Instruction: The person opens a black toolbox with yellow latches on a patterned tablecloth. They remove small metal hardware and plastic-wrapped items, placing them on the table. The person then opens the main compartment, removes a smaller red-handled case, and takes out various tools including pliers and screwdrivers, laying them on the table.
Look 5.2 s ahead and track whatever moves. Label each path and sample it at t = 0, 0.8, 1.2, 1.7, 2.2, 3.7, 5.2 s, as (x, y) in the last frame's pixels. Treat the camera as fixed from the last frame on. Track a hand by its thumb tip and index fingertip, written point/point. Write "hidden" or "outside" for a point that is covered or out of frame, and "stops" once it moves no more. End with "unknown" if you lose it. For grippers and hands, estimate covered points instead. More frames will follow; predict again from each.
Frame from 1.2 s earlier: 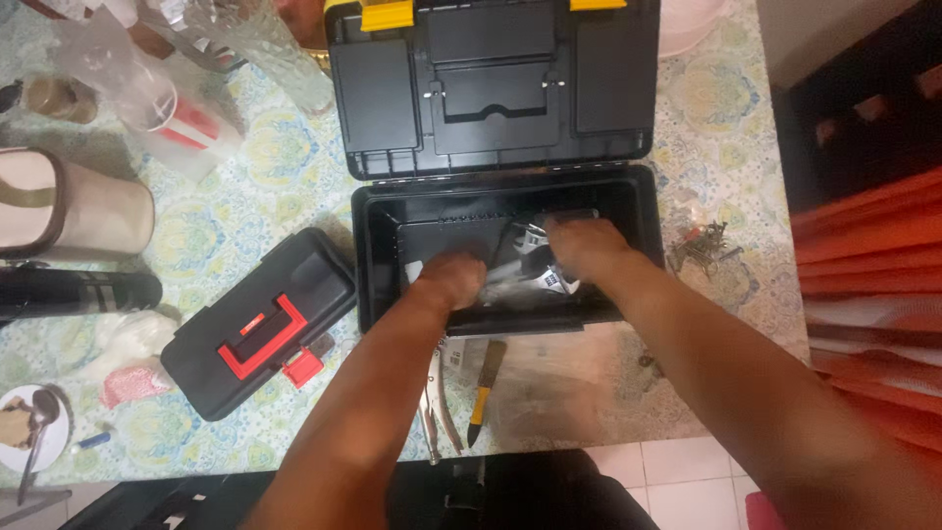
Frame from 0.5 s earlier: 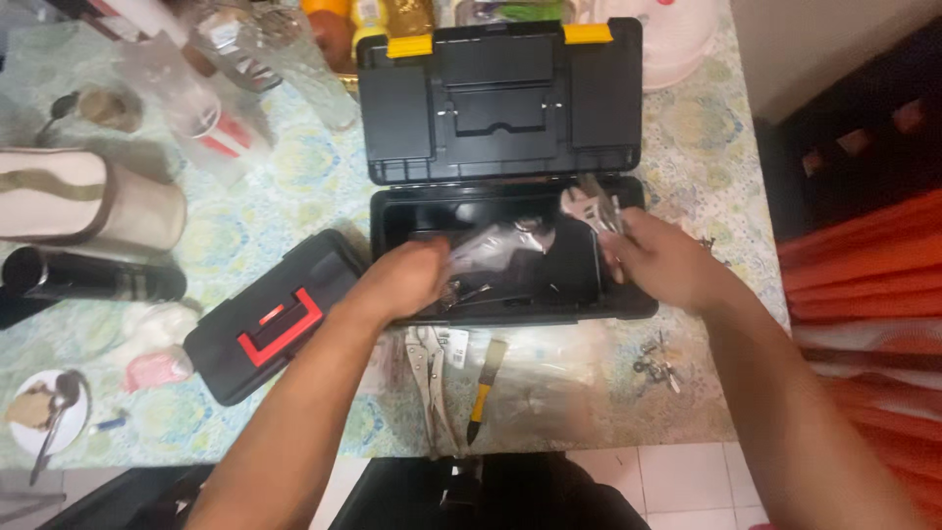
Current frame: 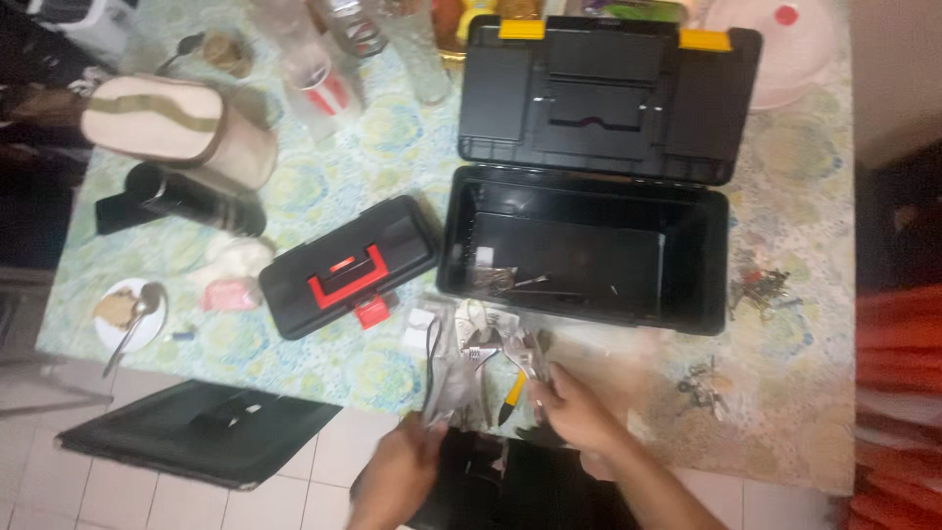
black toolbox with yellow latches: (592, 180) (592, 180) (592, 180) (592, 180) (592, 180) (592, 180) (591, 152)
plastic-wrapped wrench with cord loop: (458, 377) (479, 343) stops
silver adjustable wrench: (528, 364) (504, 360) (502, 366) (488, 384) stops
small plastic packet of hardware: (492, 275) (492, 275) (492, 275) (492, 275) (500, 275) (449, 350) hidden
left hand: (439, 427)/(423, 428) (490, 372)/(463, 354) (484, 361)/(477, 334) (479, 298)/(478, 280) (506, 254)/(504, 245) (441, 366)/(437, 348) (470, 307)/(463, 264)
right hand: (530, 381)/(526, 379) (498, 379)/(502, 351) (512, 360)/(514, 329) (527, 349)/(522, 323) (546, 288)/(541, 276) (537, 279)/(544, 293) (620, 262)/(618, 248)

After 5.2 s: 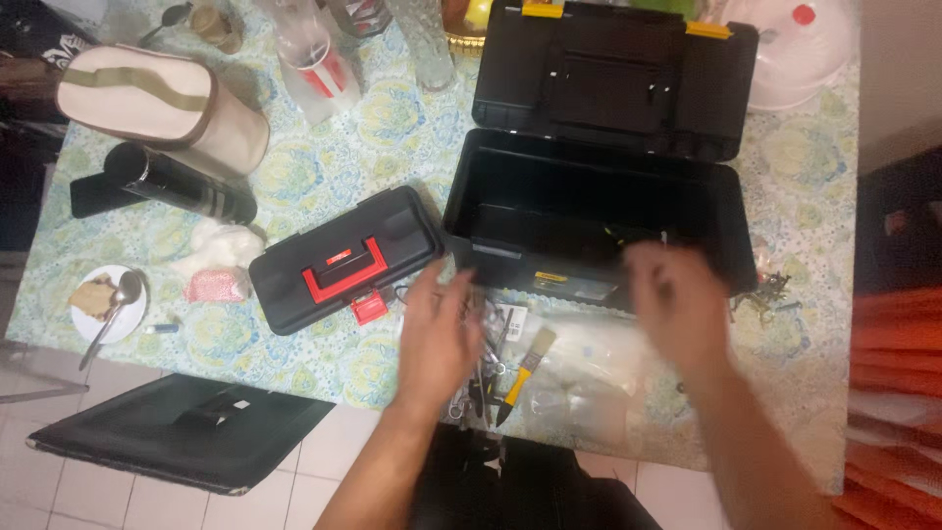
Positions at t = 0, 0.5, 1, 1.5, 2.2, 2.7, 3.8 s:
black toolbox with yellow latches: (603, 153) (606, 179) stops
small thin metal bits: hidden (604, 244) (600, 278) (649, 240) (639, 247) (633, 257) (623, 246)
left hand: (472, 314)/(467, 269) (511, 309)/(517, 295) stops
right hand: (631, 271)/(629, 256) (603, 259)/(614, 244) (613, 293)/(610, 282) (653, 272)/(678, 240) (644, 284)/(678, 249) (631, 288)/(653, 280) (617, 269)/(630, 260)

